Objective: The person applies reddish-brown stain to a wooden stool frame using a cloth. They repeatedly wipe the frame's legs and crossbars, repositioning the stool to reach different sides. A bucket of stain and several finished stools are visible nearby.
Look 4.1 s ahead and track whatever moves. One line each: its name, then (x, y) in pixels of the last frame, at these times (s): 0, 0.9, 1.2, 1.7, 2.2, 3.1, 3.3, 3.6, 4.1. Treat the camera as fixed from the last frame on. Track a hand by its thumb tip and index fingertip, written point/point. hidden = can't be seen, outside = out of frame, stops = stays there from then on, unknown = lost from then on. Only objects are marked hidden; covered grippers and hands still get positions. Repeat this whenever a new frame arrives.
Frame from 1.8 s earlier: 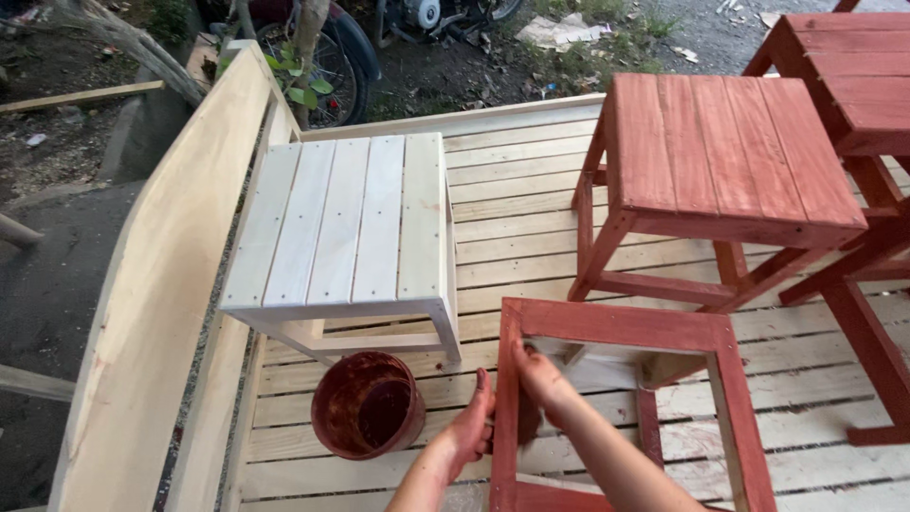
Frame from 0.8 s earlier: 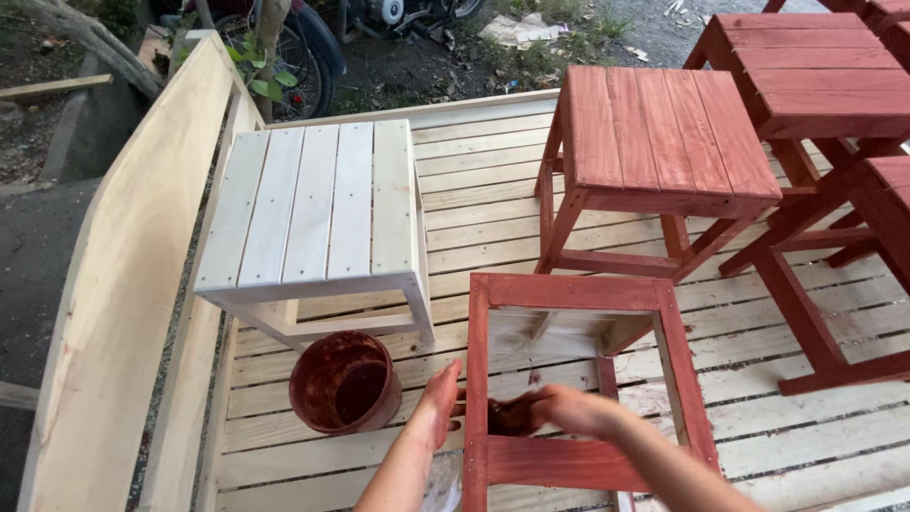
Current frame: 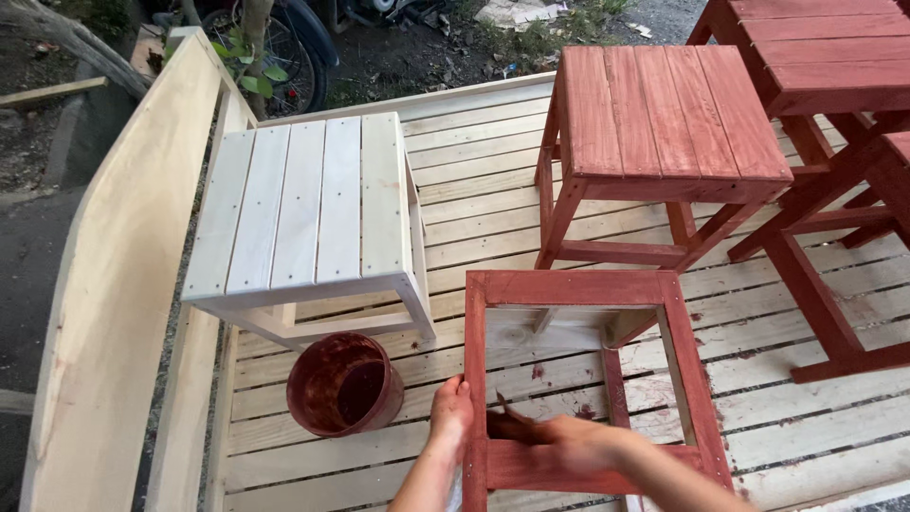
dark brown staining cloth: (512, 425) (488, 426) (555, 421) (541, 422) (606, 419) (539, 424) (623, 420) (606, 414) (585, 409)
left hand: (466, 374)/(477, 368) (451, 374)/(437, 350) (456, 376)/(438, 351) (459, 373)/(447, 348) (453, 371)/(441, 347) (447, 372)/(435, 345) (448, 371)/(433, 342) (546, 404)/(525, 340) (662, 398)/(637, 434)
right hand: (540, 457)/(523, 444) (510, 455)/(489, 436) (626, 457)/(603, 440) (538, 481)/(534, 463) (669, 475)/(635, 440) (577, 454)/(558, 430) (636, 449)/(627, 433) (653, 425)/(647, 429) (762, 357)/(748, 344)

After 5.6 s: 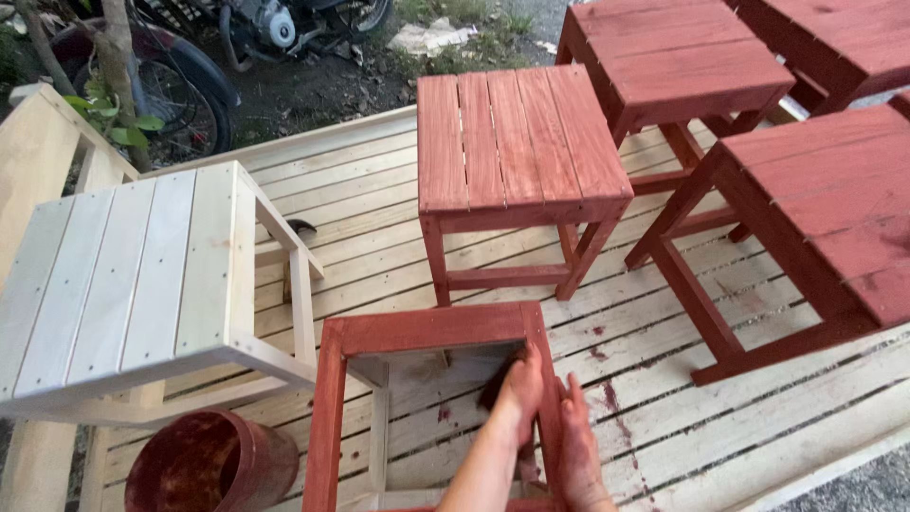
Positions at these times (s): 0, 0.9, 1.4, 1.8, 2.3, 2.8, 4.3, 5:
dark brown staining cloth: (503, 387) (497, 377) (541, 466) (515, 449) (492, 381) (505, 358) (392, 378) (483, 378)
partly stained wooden stool: (438, 434) (438, 431) (441, 431) (441, 432) (436, 418) (428, 401) stops
left hand: (527, 340)/(557, 368) (534, 348)/(540, 371) (551, 440)/(531, 462) (557, 457)/(541, 487) (494, 353)/(505, 364) (484, 324)/(503, 319) (334, 336)/(348, 345) (500, 338)/(517, 342)
right hand: (572, 399)/(566, 375) (560, 395)/(561, 371) (580, 378)/(588, 353) (579, 382)/(589, 357) (563, 379)/(570, 353) (530, 289)/(553, 273) (534, 310)/(549, 288) (538, 301)/(552, 280)

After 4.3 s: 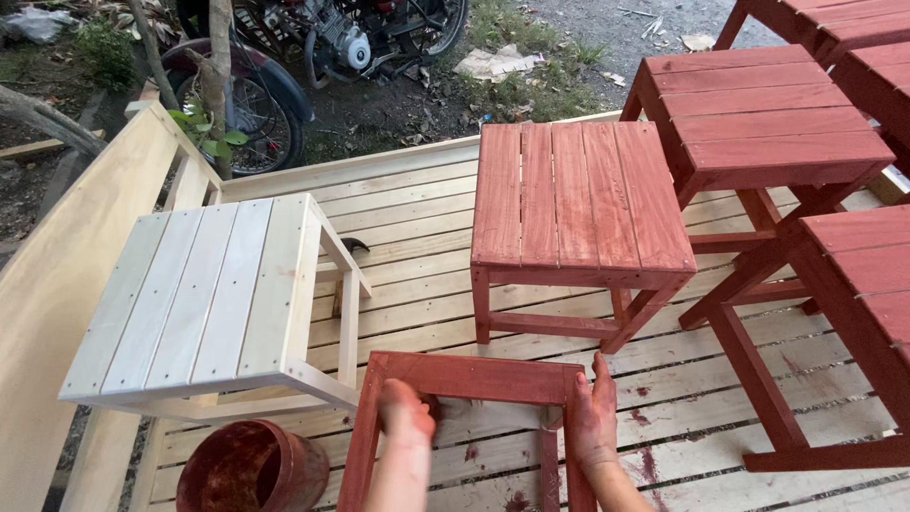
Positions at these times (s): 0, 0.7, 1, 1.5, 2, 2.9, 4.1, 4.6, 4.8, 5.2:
dark brown staining cloth: (428, 412) (520, 428) (504, 428) (517, 423) (518, 431) (485, 422) (521, 435) (522, 377) (512, 402) (588, 443)
partly stained wooden stool: (472, 455) (469, 454) (473, 455) (471, 456) (467, 458) (476, 457) (471, 476) stops
left hand: (378, 364)/(390, 372) (541, 390)/(558, 394) (559, 389)/(578, 404) (556, 400)/(566, 418) (563, 402)/(567, 422) (442, 365)/(449, 374) (518, 383)/(535, 400) (470, 375)/(482, 362) (461, 380)/(495, 366) (493, 385)/(491, 374)
right hand: (581, 369)/(599, 346) (586, 361)/(603, 338) (583, 367)/(602, 345) (590, 373)/(604, 351) (586, 366)/(602, 346) (590, 367)/(606, 345) (525, 437)/(511, 358) (543, 349)/(524, 324) (539, 383)/(528, 343) (630, 409)/(604, 388)

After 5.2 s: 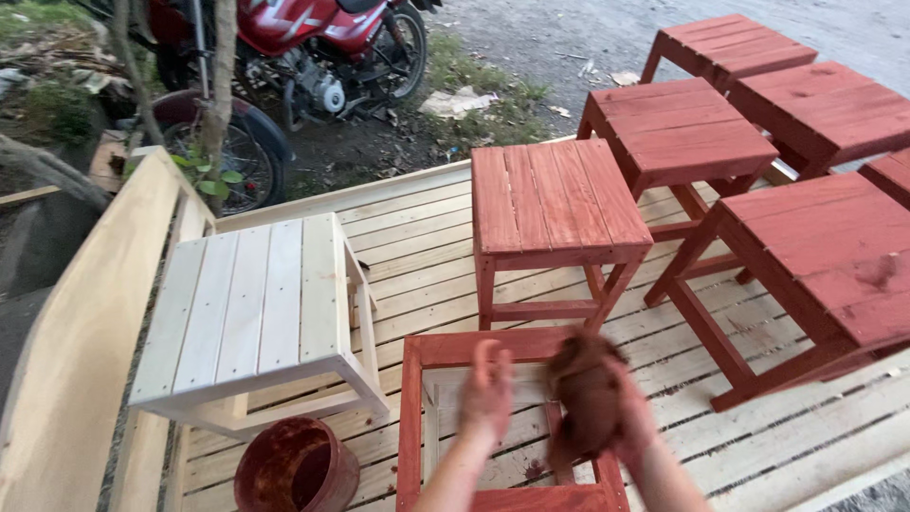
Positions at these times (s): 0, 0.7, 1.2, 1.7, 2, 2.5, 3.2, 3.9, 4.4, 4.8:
dark brown staining cloth: (584, 398) (590, 366) (578, 347) outside outside (657, 460) (530, 491) (462, 506) (434, 362) (453, 406)
partly stained wooden stool: (505, 430) (504, 429) (502, 434) (516, 452) (517, 452) (533, 439) (543, 444) (555, 431) (559, 430) (552, 439)
left hand: (503, 357)/(497, 353) (412, 414)/(395, 403) (407, 411)/(396, 399) (403, 384)/(393, 377) (390, 438)/(412, 434) (432, 484)/(456, 463) (407, 445)/(420, 437) (351, 417)/(359, 407) (349, 439)/(360, 430) (358, 433)/(372, 427)
right hand: (613, 363)/(590, 353) (583, 367)/(604, 341) (577, 351)/(583, 330) outside/(652, 507) outside (650, 456)/(666, 427) (528, 506)/(517, 471) outside/(439, 494) (414, 360)/(426, 348) (440, 411)/(457, 390)

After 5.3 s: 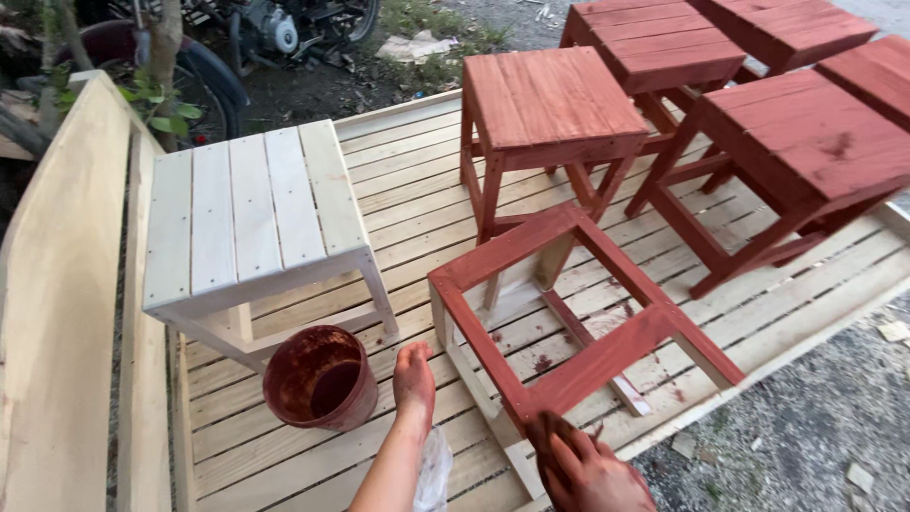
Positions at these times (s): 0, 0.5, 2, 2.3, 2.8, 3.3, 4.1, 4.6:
dark brown staining cloth: (557, 448) (647, 366) (502, 311) (652, 358) (641, 404) (547, 435) (543, 443) (604, 386)
left hand: (419, 336)/(428, 337) (401, 310)/(407, 310) (404, 331)/(411, 338) (434, 345)/(424, 347) (440, 402)/(428, 393) (445, 412)/(431, 403) (473, 405)/(442, 402) (483, 402)/(446, 397)
right hand: (554, 476)/(536, 428) (634, 364)/(631, 335) (506, 289)/(507, 271) (676, 359)/(659, 332) (664, 380)/(642, 368) (552, 409)/(542, 400) (553, 398)/(550, 389) (644, 347)/(626, 340)

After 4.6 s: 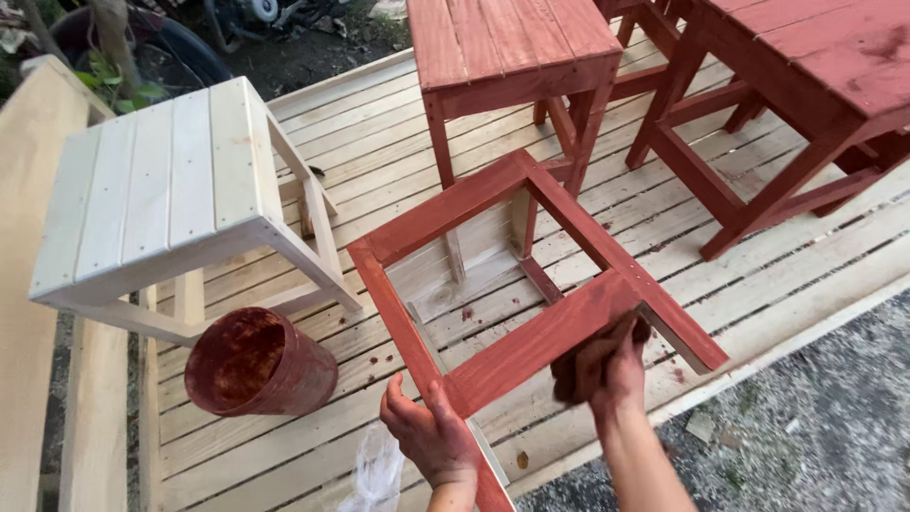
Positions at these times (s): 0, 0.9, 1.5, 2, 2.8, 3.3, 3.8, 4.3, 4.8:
dark brown staining cloth: (590, 363) (535, 409) (570, 375) (508, 422) (585, 364) (529, 420) (521, 424) (567, 410) (615, 404)
left hand: (435, 383)/(400, 378) (432, 378)/(393, 376) (442, 374)/(396, 370) (440, 378)/(395, 375) (442, 374)/(398, 370) (430, 368)/(389, 367) (431, 373)/(394, 372) (566, 407)/(539, 362) (564, 364)/(561, 369)
right hand: (635, 317)/(618, 309) (562, 361)/(557, 355) (597, 341)/(585, 334) (538, 372)/(545, 365) (621, 322)/(617, 323) (520, 386)/(529, 360) (516, 383)/(518, 365) (586, 381)/(571, 368) (633, 397)/(623, 368)

